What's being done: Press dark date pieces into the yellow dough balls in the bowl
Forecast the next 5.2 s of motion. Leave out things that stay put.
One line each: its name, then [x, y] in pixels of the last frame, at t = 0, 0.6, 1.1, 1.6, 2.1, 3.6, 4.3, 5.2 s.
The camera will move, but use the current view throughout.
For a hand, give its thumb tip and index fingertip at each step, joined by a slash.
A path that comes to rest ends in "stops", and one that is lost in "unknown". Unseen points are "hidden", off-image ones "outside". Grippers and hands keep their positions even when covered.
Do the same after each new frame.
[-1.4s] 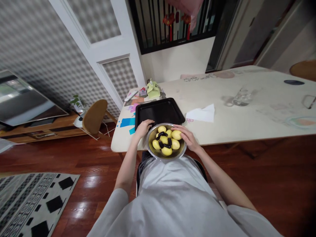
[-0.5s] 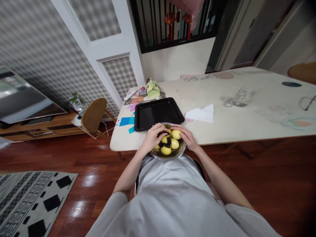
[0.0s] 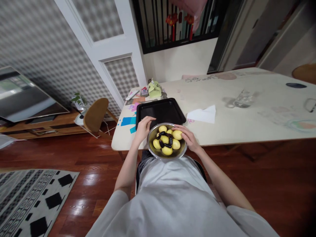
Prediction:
left hand: [152, 122]/[157, 122] [159, 125]/[161, 126] [155, 126]/[157, 125] [148, 124]/[151, 123] [166, 141]/[170, 141] [150, 130]/[152, 130] [152, 124]/[154, 125] [156, 122]/[161, 121]

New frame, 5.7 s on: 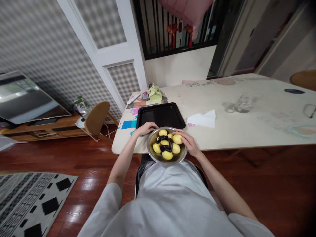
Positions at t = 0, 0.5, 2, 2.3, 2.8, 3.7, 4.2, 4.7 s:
left hand: [156, 130]/[159, 131] [158, 130]/[161, 129] [156, 127]/[161, 129] [153, 132]/[156, 131] [157, 133]/[160, 129] [174, 153]/[173, 139] [173, 150]/[175, 143] [172, 147]/[172, 144]

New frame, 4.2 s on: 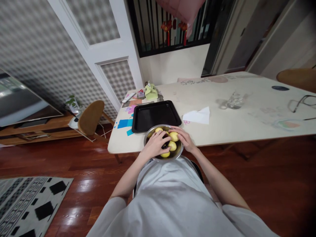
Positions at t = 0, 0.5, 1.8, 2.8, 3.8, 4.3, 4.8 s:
bunch of dark date pieces: [164, 142] [163, 141] [142, 125] hidden [140, 127] stops
left hand: [170, 147]/[171, 140] [169, 144]/[169, 141] [144, 125]/[145, 123] [151, 137]/[154, 134] [147, 144]/[155, 141] stops

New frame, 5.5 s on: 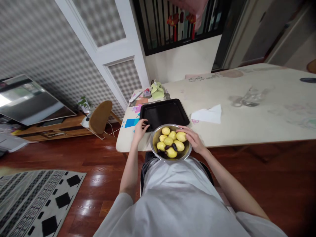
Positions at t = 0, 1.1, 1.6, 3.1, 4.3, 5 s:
left hand: [149, 124]/[148, 122] [152, 125]/[153, 120] [173, 150]/[179, 148] [145, 125]/[145, 122] [150, 120]/[148, 120] [153, 124]/[153, 120]
right hand: [186, 135]/[177, 132] [186, 135]/[177, 131] [186, 135]/[176, 131] [186, 135]/[177, 132] [184, 134]/[178, 131] [184, 141]/[182, 140]

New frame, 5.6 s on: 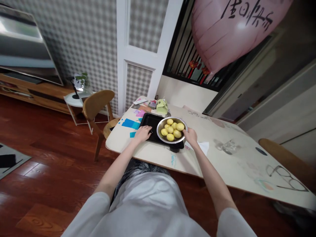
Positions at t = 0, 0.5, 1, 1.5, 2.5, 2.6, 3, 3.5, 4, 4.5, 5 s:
stainless steel bowl: [172, 130] [172, 125] [172, 120] [175, 120] [163, 157] stops
yellow peeled potato: [170, 122] [168, 122] [168, 120] [159, 127] stops
yellow peeled potato: [180, 126] [174, 121] [172, 121] [170, 131] stops
yellow peeled potato: [174, 125] [170, 125] [169, 130] [164, 133] stops
yellow peeled potato: [167, 126] [165, 127] [160, 131] [159, 135] stops
yellow peeled potato: [170, 130] [168, 127] [165, 125] [156, 130] [156, 130] [156, 130] [155, 130] [167, 153] stops
yellow peeled potato: [164, 132] [157, 127] [155, 123] stops
yellow peeled potato: [177, 134] [177, 127] [175, 127] [176, 141] [176, 141] [176, 141] [176, 141] [176, 141] [176, 140] [179, 141] [176, 141]
left hand: [150, 133]/[153, 129] [151, 134]/[154, 132] [152, 134]/[155, 131] [152, 134]/[153, 132] [152, 135]/[155, 128] [152, 135]/[155, 127] [155, 134]/[155, 128] [165, 157]/[167, 150] [161, 156]/[167, 151] [161, 154]/[167, 150] [162, 153]/[168, 149]
right hand: [183, 131]/[181, 131] [182, 123]/[183, 121] [181, 123]/[180, 115] [180, 128]/[174, 122] [174, 146]/[173, 141] [178, 146]/[176, 143] [182, 153]/[174, 149] [181, 154]/[172, 151] [178, 143]/[177, 137] [181, 143]/[179, 138] [175, 143]/[174, 138]

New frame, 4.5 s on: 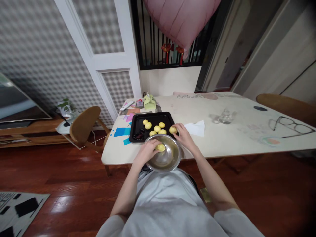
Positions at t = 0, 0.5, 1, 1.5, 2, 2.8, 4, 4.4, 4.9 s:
yellow peeled potato: [153, 133] [153, 133] [153, 133] [153, 133] [153, 133] [151, 131] [159, 146] stops
yellow peeled potato: [160, 147] [162, 146] [160, 146] [161, 146] [164, 146] [154, 152] [156, 154] stops
yellow peeled potato: [173, 130] [171, 131] [168, 145] [169, 152] [168, 155] [164, 155] [164, 159] stops
left hand: [159, 150]/[163, 145] [159, 149]/[164, 143] [158, 148]/[164, 145] [158, 147]/[162, 144] [161, 149]/[165, 147] [152, 134]/[154, 129] [158, 147]/[163, 145] stops
right hand: [174, 132]/[171, 128] [170, 134]/[167, 129] [167, 147]/[166, 142] [169, 146]/[165, 144] [175, 144]/[170, 143] [174, 147]/[167, 143] [174, 142]/[169, 139] [163, 131]/[162, 128] [165, 132]/[166, 128]

